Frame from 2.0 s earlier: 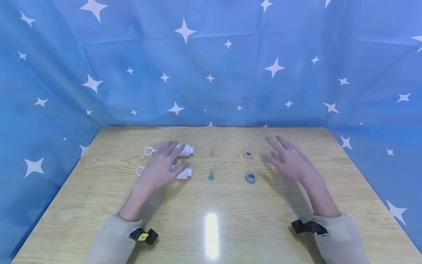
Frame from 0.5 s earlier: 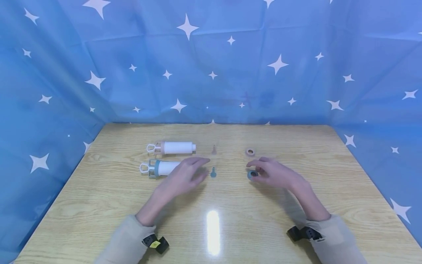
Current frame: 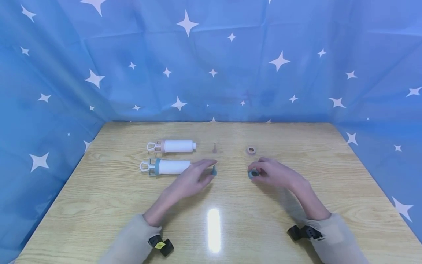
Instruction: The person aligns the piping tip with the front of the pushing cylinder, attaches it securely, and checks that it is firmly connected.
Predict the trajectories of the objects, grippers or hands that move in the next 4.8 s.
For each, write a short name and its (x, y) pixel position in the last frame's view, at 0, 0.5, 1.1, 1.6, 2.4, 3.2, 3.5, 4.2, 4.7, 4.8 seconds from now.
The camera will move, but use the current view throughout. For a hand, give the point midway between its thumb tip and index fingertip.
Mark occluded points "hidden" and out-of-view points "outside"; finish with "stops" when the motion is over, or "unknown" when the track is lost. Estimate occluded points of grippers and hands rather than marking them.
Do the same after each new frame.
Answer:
blue piping tip: (214, 172) (213, 173) (211, 175) (210, 172) (213, 171) (220, 166) (221, 166) (224, 170) (228, 173) (228, 173)
blue coupler ring: (253, 174) (253, 174) (253, 174) (249, 173) (247, 166) (242, 163) (240, 164) (236, 170) stops
left hand: (220, 169) (220, 174) (220, 179) (219, 176) (220, 174) (224, 168) (226, 168) (229, 174) (232, 176) (232, 177)
right hand: (256, 177) (256, 177) (256, 178) (254, 174) (252, 169) (248, 166) (246, 167) (241, 172) stops

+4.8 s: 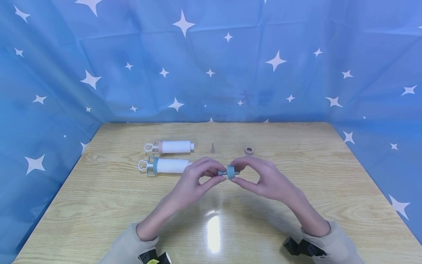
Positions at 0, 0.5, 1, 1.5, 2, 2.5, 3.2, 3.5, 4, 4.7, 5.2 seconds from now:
blue piping tip: (226, 173) (230, 174) (233, 174) (234, 175) (234, 183) (235, 179) (234, 180) (235, 178) (236, 176) stops
blue coupler ring: (231, 172) (230, 173) (227, 176) (225, 178) (223, 179) (223, 178) (224, 176) (225, 174) (227, 173) stops
left hand: (230, 177) (227, 174) (227, 176) (227, 177) (226, 177) (225, 177) (224, 174) (223, 173) (220, 168) (209, 160) (200, 156)
right hand: (237, 175) (235, 175) (233, 178) (231, 181) (230, 182) (228, 181) (230, 179) (231, 177) (233, 176) stops

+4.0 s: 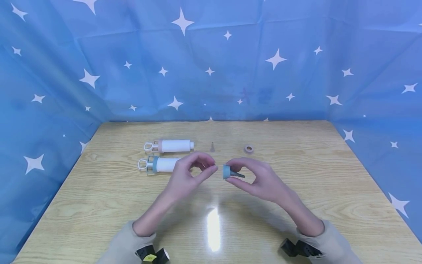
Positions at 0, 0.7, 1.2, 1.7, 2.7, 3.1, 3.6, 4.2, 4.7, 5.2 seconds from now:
white icing syringe with blue trim: (167, 165) (167, 165) (167, 165) (167, 165) (169, 165) (171, 164) (178, 161) (189, 167) (194, 171) (196, 172)
blue coupler ring: (227, 172) (227, 171) (228, 171) (229, 169) (232, 166) (231, 166) (232, 165) (232, 165) (229, 170) (228, 171)
left hand: (220, 167) (209, 159) (199, 155) (192, 158) (181, 166) (186, 164) (195, 160) (205, 168) (212, 174) (213, 175)
right hand: (232, 175) (233, 174) (234, 173) (235, 171) (237, 169) (238, 169) (238, 168) (237, 168) (234, 172) (233, 173)

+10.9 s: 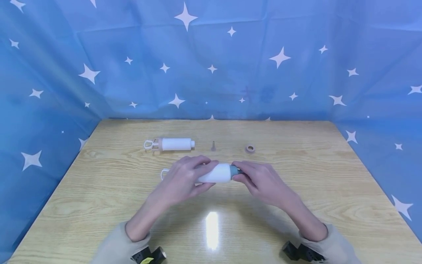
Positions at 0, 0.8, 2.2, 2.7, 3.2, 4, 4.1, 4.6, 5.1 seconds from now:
blue piping tip: (241, 172) (237, 176) (240, 181) stops
blue coupler ring: (234, 172) (229, 176) (231, 180) stops
left hand: (221, 174) (213, 177) (215, 165) (214, 153) (217, 144) (222, 144) stops
right hand: (237, 174) (240, 180) (251, 164) (256, 151) (254, 147) (254, 152) stops

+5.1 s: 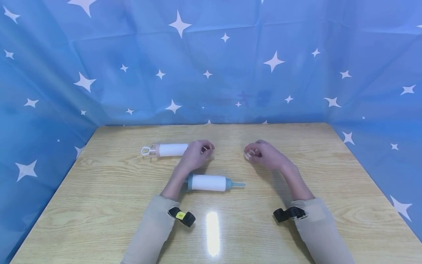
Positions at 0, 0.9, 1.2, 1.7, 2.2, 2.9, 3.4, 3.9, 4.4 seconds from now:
pink piping tip: (210, 148) (219, 144) (222, 144) (225, 146) (228, 147) (239, 147) stops
pink coupler ring: (248, 155) (237, 143) (234, 143) (232, 144) stops
left hand: (218, 150) (226, 145) (227, 147) (232, 148) (231, 146) (231, 148) (229, 145) (210, 138) (191, 141)
right hand: (253, 155) (242, 144) (241, 144) (239, 146) (239, 146) (235, 150) stops

